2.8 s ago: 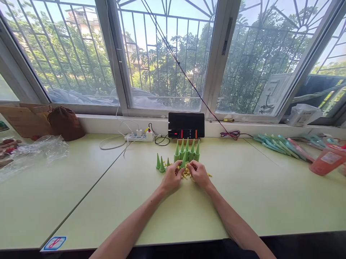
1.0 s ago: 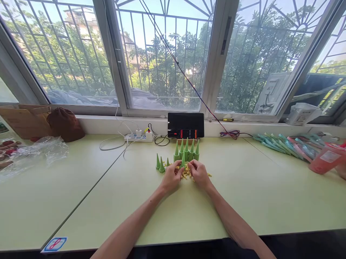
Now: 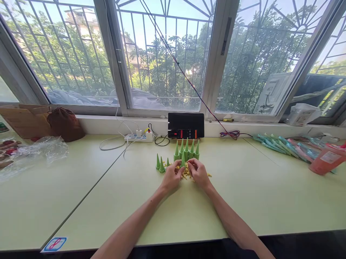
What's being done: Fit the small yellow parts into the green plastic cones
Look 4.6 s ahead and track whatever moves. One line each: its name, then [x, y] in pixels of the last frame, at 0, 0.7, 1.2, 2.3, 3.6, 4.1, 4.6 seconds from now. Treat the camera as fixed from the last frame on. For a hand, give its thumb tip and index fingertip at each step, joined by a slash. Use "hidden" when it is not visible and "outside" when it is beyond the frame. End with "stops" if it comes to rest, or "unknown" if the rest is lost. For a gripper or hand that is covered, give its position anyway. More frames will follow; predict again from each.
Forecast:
right hand: [188, 163]/[187, 165] [189, 163]/[189, 168] [189, 162]/[191, 169] [188, 164]/[188, 166] [189, 162]/[192, 171] stops

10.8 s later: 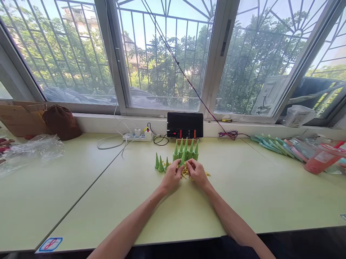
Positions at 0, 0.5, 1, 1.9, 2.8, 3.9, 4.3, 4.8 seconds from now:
right hand: [187, 163]/[187, 167] [187, 163]/[187, 169] [188, 162]/[191, 170] [187, 161]/[188, 166] [188, 162]/[193, 171] [188, 162]/[190, 170] [188, 162]/[190, 171] [187, 162]/[188, 167]

